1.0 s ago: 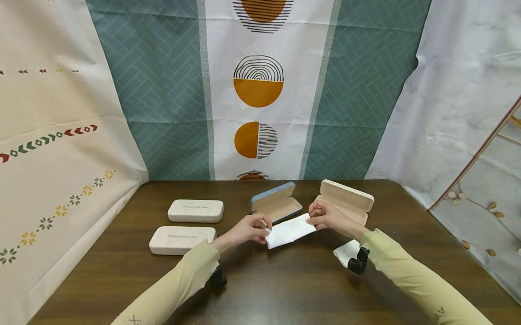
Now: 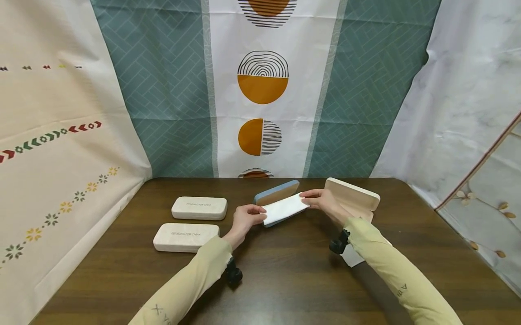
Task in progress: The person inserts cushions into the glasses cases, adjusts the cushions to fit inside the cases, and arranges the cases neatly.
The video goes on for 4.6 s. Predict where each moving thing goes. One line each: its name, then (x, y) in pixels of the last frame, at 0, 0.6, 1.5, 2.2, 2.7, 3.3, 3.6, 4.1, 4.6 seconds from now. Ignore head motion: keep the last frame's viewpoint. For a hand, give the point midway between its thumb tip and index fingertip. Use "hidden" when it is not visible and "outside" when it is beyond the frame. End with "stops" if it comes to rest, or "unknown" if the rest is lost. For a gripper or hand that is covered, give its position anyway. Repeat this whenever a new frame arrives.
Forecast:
left hand: (263, 214) (262, 215) (263, 217) (254, 202) (256, 191) (259, 195) (259, 196) (260, 197) (261, 201)
right hand: (299, 198) (295, 199) (294, 201) (298, 191) (297, 182) (292, 182) (292, 183) (294, 186) (296, 189)

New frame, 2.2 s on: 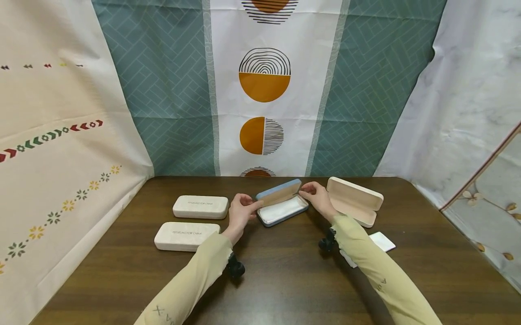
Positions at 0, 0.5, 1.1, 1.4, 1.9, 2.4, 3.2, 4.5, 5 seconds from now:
left hand: (255, 201) (258, 191) (260, 195) (261, 196) (261, 197) (263, 200) (263, 203) (266, 205) (266, 212)
right hand: (300, 191) (299, 181) (294, 181) (294, 182) (296, 185) (298, 189) (299, 190) (302, 198) (301, 204)

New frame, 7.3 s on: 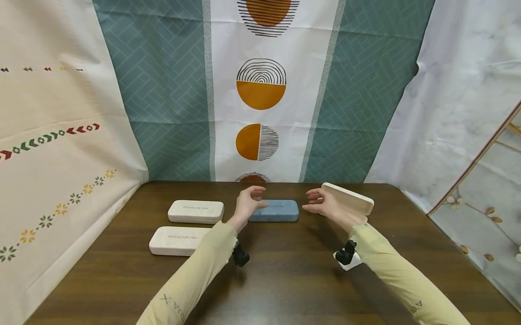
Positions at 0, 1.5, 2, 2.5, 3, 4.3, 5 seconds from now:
white folded cloth cushion: (350, 260) (360, 253) (361, 252) (358, 251) (346, 238) (328, 218) (337, 210)
left hand: (265, 197) (334, 249) (337, 255) (334, 252) (325, 235) (307, 213) (317, 204)
right hand: (304, 200) (367, 233) (366, 239) (367, 237) (360, 229) (346, 221) (356, 214)

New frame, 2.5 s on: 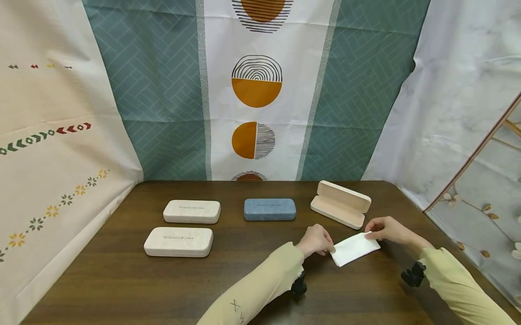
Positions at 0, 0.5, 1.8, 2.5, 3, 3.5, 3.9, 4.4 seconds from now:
white folded cloth cushion: (355, 249) (344, 237) (325, 216) (335, 207) (337, 208) (339, 209) stops
left hand: (331, 251) (322, 234) (304, 211) (314, 203) (316, 202) stops
right hand: (364, 235) (357, 228) (344, 220) (353, 212) (355, 215) (357, 215) stops

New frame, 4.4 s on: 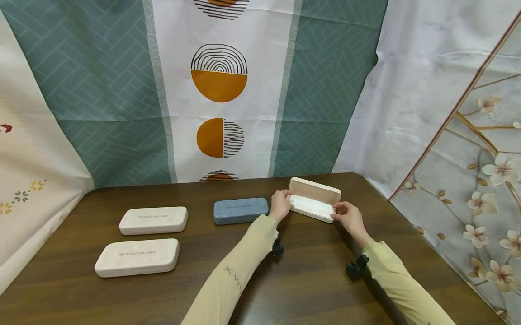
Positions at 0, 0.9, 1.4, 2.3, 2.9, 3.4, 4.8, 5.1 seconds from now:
left hand: (291, 200) (289, 183) (291, 184) (290, 188) (289, 190) (290, 193) (290, 198) (290, 199)
right hand: (331, 212) (341, 191) (335, 190) (332, 191) (331, 195) (331, 199) stops

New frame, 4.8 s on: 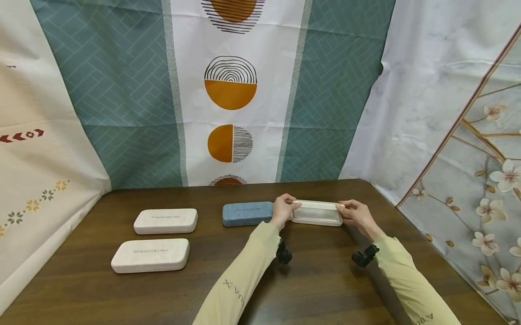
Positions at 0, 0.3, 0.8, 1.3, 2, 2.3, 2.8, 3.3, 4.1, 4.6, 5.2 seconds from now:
left hand: (297, 202) (297, 202) (297, 203) (297, 204) (298, 213) (301, 219) (300, 224) (297, 227) (276, 238) (254, 240) (227, 242)
right hand: (337, 205) (337, 205) (337, 206) (337, 208) (338, 213) (340, 216) (341, 223) (339, 226) (321, 232) (299, 234) (275, 237)

